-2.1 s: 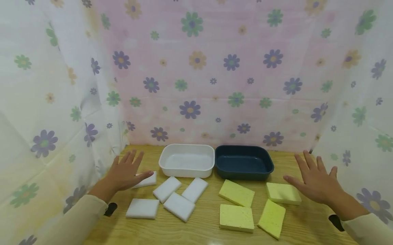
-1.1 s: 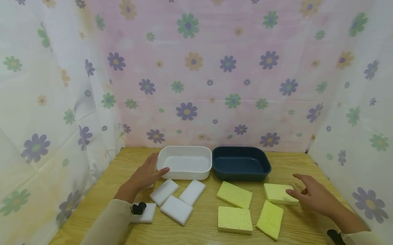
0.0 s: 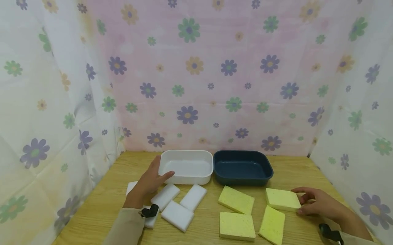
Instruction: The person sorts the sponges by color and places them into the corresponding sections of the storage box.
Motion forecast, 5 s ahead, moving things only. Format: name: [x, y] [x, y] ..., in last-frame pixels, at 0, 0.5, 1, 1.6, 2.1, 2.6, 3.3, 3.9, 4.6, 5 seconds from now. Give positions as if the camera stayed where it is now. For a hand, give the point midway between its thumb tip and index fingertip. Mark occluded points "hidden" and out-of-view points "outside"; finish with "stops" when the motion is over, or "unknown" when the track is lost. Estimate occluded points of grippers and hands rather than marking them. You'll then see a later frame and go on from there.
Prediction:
yellow sponge: [283, 199] [285, 198] [286, 196] [285, 197] [286, 196] [281, 191] [262, 170] [242, 166] [226, 161] [218, 160]
right hand: [292, 199] [293, 198] [294, 198] [294, 198] [295, 199] [289, 192] [270, 174] [250, 170] [232, 164] [223, 162]

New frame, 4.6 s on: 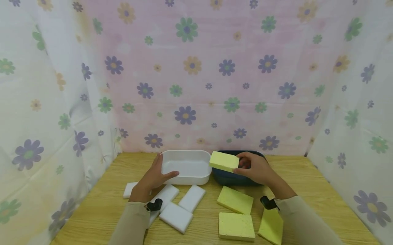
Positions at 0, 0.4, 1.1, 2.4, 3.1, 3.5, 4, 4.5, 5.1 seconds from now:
yellow sponge: [224, 161] [216, 160] [201, 158] [186, 163] [180, 168] stops
right hand: [231, 164] [222, 162] [207, 160] [191, 163] [188, 160] [194, 163] [211, 169] [233, 181] [250, 199]

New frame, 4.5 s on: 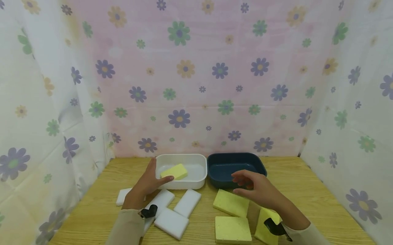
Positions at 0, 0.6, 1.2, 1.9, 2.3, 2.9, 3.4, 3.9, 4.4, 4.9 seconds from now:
yellow sponge: [233, 229] [233, 229] [233, 229] [233, 229] [233, 229] [233, 227] [231, 220] [228, 211] [222, 202] [219, 191]
right hand: [228, 183] [246, 201] [244, 222] [244, 228] [242, 230] [241, 228] [241, 221] [237, 211] [232, 203] [228, 195]

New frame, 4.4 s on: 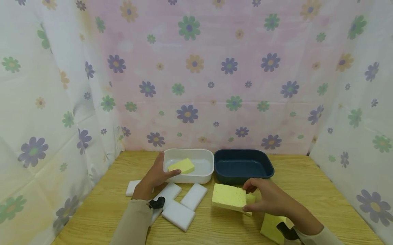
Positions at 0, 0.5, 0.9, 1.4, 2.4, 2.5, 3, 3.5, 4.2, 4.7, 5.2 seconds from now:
yellow sponge: [229, 197] [226, 186] [222, 181] [219, 174] [210, 166] [209, 165] [204, 162] [200, 160] [192, 161] [185, 162] [179, 161]
right hand: [238, 199] [234, 190] [230, 185] [227, 178] [216, 168] [215, 167] [211, 164] [205, 162] [198, 163] [191, 163] [185, 163]

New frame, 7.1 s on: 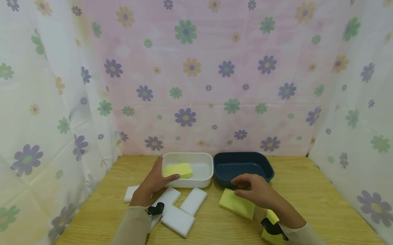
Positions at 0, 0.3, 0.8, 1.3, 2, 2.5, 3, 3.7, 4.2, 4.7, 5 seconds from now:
yellow sponge: [236, 203] [236, 203] [236, 203] [241, 206] [239, 203] [238, 207] [236, 205] [222, 197] [215, 190] [205, 181] [202, 179]
right hand: [228, 187] [242, 191] [245, 203] [245, 211] [245, 213] [249, 217] [246, 216] [234, 203] [225, 195] [214, 186] [212, 183]

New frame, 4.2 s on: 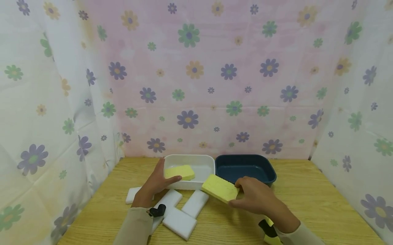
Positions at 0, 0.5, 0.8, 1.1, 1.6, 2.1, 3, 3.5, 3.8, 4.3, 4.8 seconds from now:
yellow sponge: [220, 189] [211, 179] [208, 177] [207, 173] [204, 171] [203, 171] [203, 172] stops
right hand: [227, 197] [216, 188] [214, 185] [211, 183] [208, 180] [206, 178] [202, 176] [199, 178] [202, 178] [205, 177] [209, 181]

